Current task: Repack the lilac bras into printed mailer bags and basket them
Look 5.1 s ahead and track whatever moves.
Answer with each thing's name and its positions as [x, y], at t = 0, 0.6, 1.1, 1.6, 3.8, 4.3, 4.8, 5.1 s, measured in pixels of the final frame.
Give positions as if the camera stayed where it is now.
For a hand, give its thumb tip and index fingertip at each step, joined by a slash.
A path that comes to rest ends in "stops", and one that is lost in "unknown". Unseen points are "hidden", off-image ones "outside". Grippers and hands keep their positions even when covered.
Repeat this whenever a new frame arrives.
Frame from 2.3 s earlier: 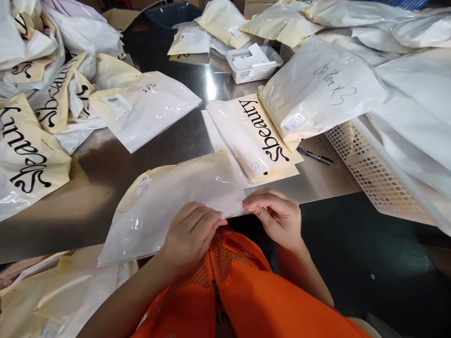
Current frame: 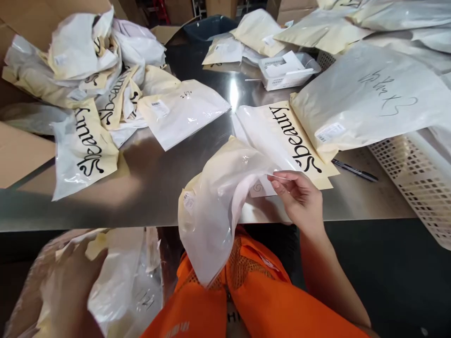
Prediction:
white and cream plastic bag with barcode label: [215, 202] [233, 198] [246, 194] [245, 208] hidden outside outside outside
clear plastic wrapper: hidden hidden hidden hidden hidden hidden [157, 217] [182, 211]
left hand: [116, 233]/[109, 239] [254, 229]/[246, 233] [251, 219]/[232, 224] [253, 235]/[228, 238] unknown
right hand: [276, 184]/[279, 177] [257, 215]/[258, 229] [253, 221]/[250, 216] unknown

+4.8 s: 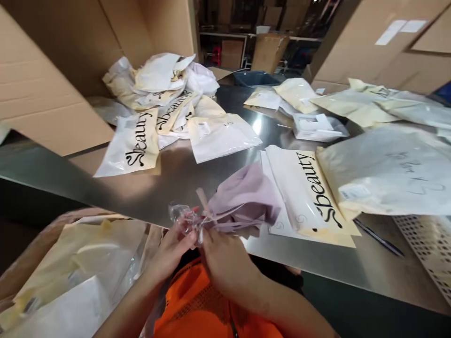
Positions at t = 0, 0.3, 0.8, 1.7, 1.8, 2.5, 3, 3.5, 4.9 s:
lilac bra: [243, 199] [240, 201] [236, 204] [238, 212] [238, 212] [225, 205] [265, 220] [257, 215] [234, 234]
clear plastic wrapper: [187, 221] [209, 222] [216, 215] [77, 238] hidden hidden hidden hidden hidden
left hand: [196, 229]/[200, 214] [210, 218]/[204, 218] [211, 218]/[208, 222] [215, 197]/[216, 202] [212, 197]/[213, 200] [148, 141]/[139, 139] [236, 217]/[230, 207] [222, 211]/[222, 217] unknown
right hand: [204, 246]/[198, 233] [225, 234]/[229, 212] [236, 219]/[231, 206] [155, 258]/[143, 229] [160, 269]/[150, 238] [255, 197]/[280, 203] [334, 231]/[358, 234] [297, 202]/[285, 190] outside/[415, 223]

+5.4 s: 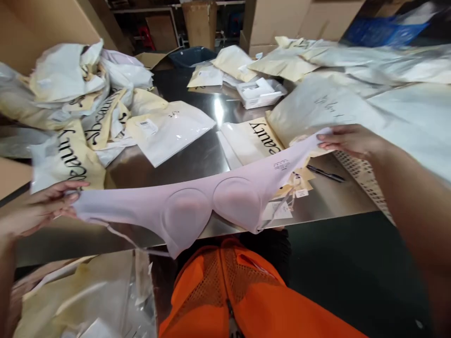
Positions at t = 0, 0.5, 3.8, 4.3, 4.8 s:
lilac bra: [213, 199] [210, 202] hidden [292, 224] [259, 221]
printed Sbeauty mailer bag marked S: [254, 143] [254, 143] [262, 159] [225, 170] [211, 184]
left hand: [83, 193]/[85, 183] [94, 198]/[90, 184] [224, 164]/[229, 163] [228, 191]/[222, 191] [236, 207]/[238, 208]
right hand: [320, 138]/[316, 135] [263, 151]/[261, 149] unknown

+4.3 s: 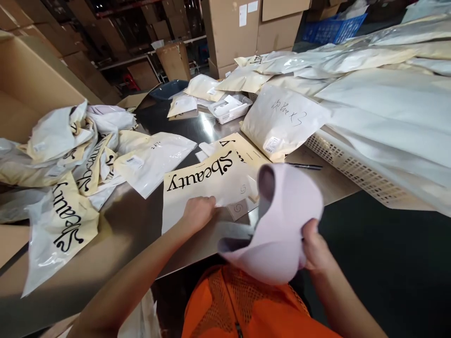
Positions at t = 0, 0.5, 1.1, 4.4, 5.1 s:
lilac bra: [278, 225] [247, 230] [271, 214] hidden hidden
printed Sbeauty mailer bag marked S: [204, 188] [193, 204] [224, 180] [225, 183] [204, 191]
left hand: [214, 206]/[209, 208] [223, 221]/[226, 221] [201, 226]/[206, 224] [179, 255]/[184, 255] [159, 227]/[165, 235]
right hand: [302, 213]/[288, 222] [262, 214]/[249, 217] [299, 197]/[273, 191] [221, 198]/[220, 200] [262, 204]/[261, 222]

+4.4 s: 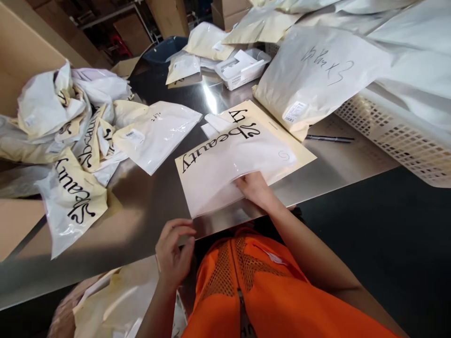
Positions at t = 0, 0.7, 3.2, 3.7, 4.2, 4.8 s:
printed Sbeauty mailer bag marked S: [240, 158] [215, 168] hidden hidden outside outside
white and cream plastic bag marked 2670: [156, 133] [156, 133] [156, 133] [156, 133] [148, 132] [151, 194]
left hand: [190, 232]/[196, 232] [167, 205]/[174, 212] unknown
right hand: [233, 175]/[231, 177] [281, 181]/[277, 200] unknown

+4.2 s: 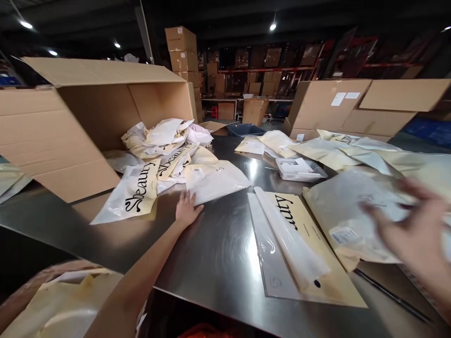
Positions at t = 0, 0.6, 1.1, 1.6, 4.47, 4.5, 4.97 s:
white and cream plastic bag marked 2670: [215, 181] [197, 230] [191, 242] [215, 254] [128, 271] [132, 269] [133, 264]
left hand: [202, 206]/[195, 195] [164, 263]/[166, 255] [223, 290]/[223, 313] [112, 271]/[111, 283] [92, 273]/[102, 251] [92, 273]/[102, 251] [117, 266]/[123, 252]
right hand: [349, 196]/[374, 179] [248, 266]/[256, 276] [216, 290]/[226, 310] [266, 275]/[272, 288] [259, 262]/[252, 246] [257, 263]/[251, 248] [175, 293]/[169, 293]

